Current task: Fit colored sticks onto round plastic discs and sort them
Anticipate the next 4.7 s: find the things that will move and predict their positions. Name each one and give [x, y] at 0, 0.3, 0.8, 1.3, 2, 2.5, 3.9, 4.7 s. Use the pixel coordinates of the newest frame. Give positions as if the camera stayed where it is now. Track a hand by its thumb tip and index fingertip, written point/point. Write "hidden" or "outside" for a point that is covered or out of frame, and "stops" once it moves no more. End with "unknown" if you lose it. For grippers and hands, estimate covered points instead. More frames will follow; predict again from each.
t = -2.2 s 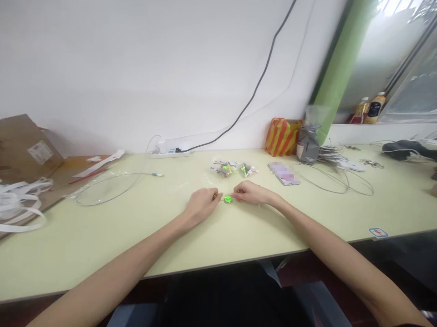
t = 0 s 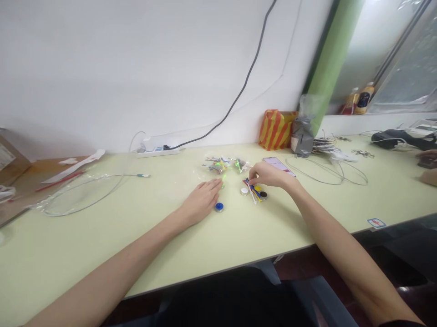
blue stick: [254, 190] [254, 190] [254, 191] [254, 190] [213, 196] [219, 202] [218, 197] [219, 196]
left hand: [219, 194]/[226, 184] [215, 194]/[225, 185] [213, 196]/[225, 186] [214, 198]/[225, 186] [206, 185]/[217, 183] [220, 201]/[200, 210] [215, 195]/[206, 205] [213, 193]/[207, 203]
right hand: [252, 183]/[253, 185] [251, 188]/[255, 188] [250, 189]/[257, 190] [247, 186]/[252, 188] [219, 193]/[219, 195] [220, 200]/[222, 196] [224, 200]/[221, 201] [225, 198]/[223, 202]

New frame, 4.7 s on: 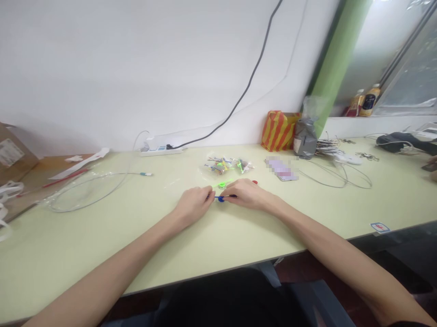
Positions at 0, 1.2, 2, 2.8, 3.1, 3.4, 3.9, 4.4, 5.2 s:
blue disc: [221, 199] [225, 191] stops
blue stick: [221, 196] [229, 190] stops
white disc: hidden [238, 197] [229, 204] stops
yellow stick: [258, 198] [258, 198] [256, 194] [221, 196] [218, 190] [222, 187] [226, 188] [227, 200] [225, 200]
left hand: [214, 193]/[208, 202] [214, 191]/[212, 190] [227, 205]/[230, 206] [227, 202]/[213, 211] [218, 195]/[211, 205] [216, 191]/[215, 196] [216, 191]/[224, 191] [216, 201]/[226, 206] [213, 199]/[215, 208]
right hand: [226, 198]/[224, 202] [238, 198]/[238, 198] [254, 191]/[251, 193] [224, 191]/[225, 192] [226, 183]/[224, 183] [229, 179]/[229, 185] [229, 186]/[237, 195] [233, 201]/[242, 205] [229, 200]/[238, 205]

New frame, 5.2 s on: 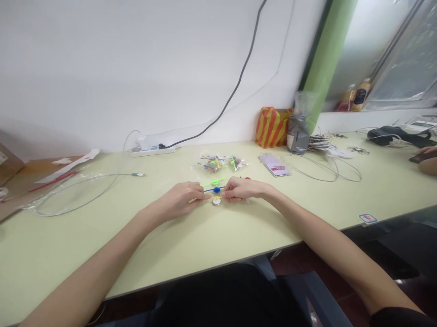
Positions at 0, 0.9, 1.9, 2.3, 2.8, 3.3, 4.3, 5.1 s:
red disc: [247, 179] hidden [232, 196] [225, 206] [224, 200] stops
black stick: hidden hidden hidden [248, 186] [246, 185] [234, 175] [221, 196] [222, 199]
left hand: [204, 198]/[207, 206] [207, 196]/[210, 201] [211, 195]/[220, 193] [216, 206]/[226, 210] [216, 208]/[229, 208] [214, 201]/[221, 203] [217, 197]/[207, 210] [204, 205]/[205, 210]
right hand: [221, 198]/[231, 203] [224, 191]/[233, 197] [229, 194]/[230, 196] [247, 178]/[246, 180] [244, 183]/[250, 185] [230, 168]/[234, 173] [232, 198]/[238, 199] [229, 200]/[240, 201]

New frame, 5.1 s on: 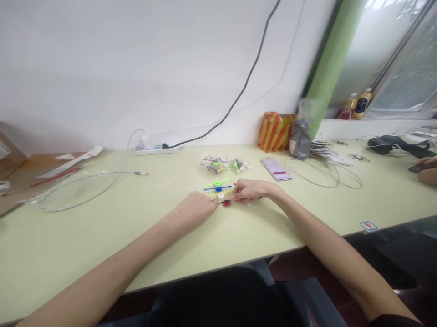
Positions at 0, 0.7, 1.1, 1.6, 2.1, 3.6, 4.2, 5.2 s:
red disc: [226, 203] [228, 203] [231, 189] [233, 177] [230, 178] [229, 178] hidden hidden
black stick: [225, 201] [223, 203] [234, 177] [231, 177] [229, 175] [228, 176] [234, 165] [220, 180]
left hand: [206, 207]/[207, 211] [218, 207]/[213, 209] [212, 198]/[214, 199] [212, 199]/[214, 203] [213, 199]/[218, 200] [212, 200]/[220, 195] [209, 187]/[211, 184] [203, 185]/[206, 189]
right hand: [232, 203]/[242, 203] [226, 207]/[227, 208] [235, 178]/[235, 180] [235, 176]/[232, 178] [245, 184]/[245, 183] [234, 177]/[228, 175] [235, 171]/[236, 173] [224, 186]/[223, 190]

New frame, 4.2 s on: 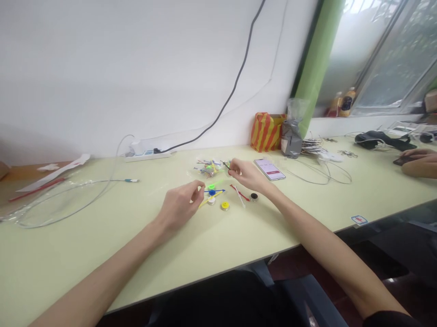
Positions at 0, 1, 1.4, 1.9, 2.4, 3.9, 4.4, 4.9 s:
white disc: [212, 200] [212, 200] [210, 197] [207, 192] [209, 190] [208, 190] [236, 187] [235, 192]
yellow stick: [208, 201] [208, 201] [202, 198] [207, 182] [210, 191] [213, 178] [238, 159] [243, 162]
red disc: hidden hidden hidden hidden [200, 197] [201, 199] [222, 193] [238, 189]
black stick: [227, 167] [214, 183] [214, 184] [214, 184] [221, 209] hidden hidden hidden
left hand: [203, 191]/[206, 188] [197, 190]/[200, 193] [193, 188]/[198, 193] [214, 194]/[208, 199] [209, 192]/[203, 202] [210, 194]/[207, 194] [241, 193]/[235, 193] [241, 193]/[243, 194]
right hand: [229, 174]/[230, 175] [218, 189]/[217, 193] [211, 197]/[211, 199] [206, 186]/[212, 191] [205, 183]/[215, 188] [218, 179]/[225, 187] [238, 161]/[244, 168] [242, 161]/[246, 166]

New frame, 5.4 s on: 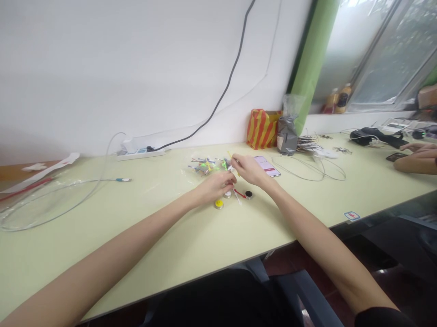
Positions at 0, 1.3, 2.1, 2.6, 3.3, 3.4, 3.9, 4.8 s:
yellow stick: [235, 171] [211, 194] [224, 201] [218, 201] [211, 193] stops
black stick: hidden [218, 194] [233, 201] stops
yellow disc: [218, 203] [218, 203] [218, 203] [218, 203] [218, 203] [218, 203] [218, 203] [208, 196]
left hand: [233, 186]/[237, 187] [210, 196]/[211, 203] [222, 216]/[228, 210] [216, 211]/[213, 215] [205, 194]/[200, 205] [205, 195]/[200, 206] [208, 198]/[204, 207] [205, 198]/[199, 205]
right hand: [233, 163]/[237, 168] [210, 177]/[214, 181] [229, 180]/[227, 179] [223, 201]/[220, 204] [214, 189]/[218, 193] [214, 190]/[217, 193] [216, 192]/[219, 195] [213, 190]/[217, 197]

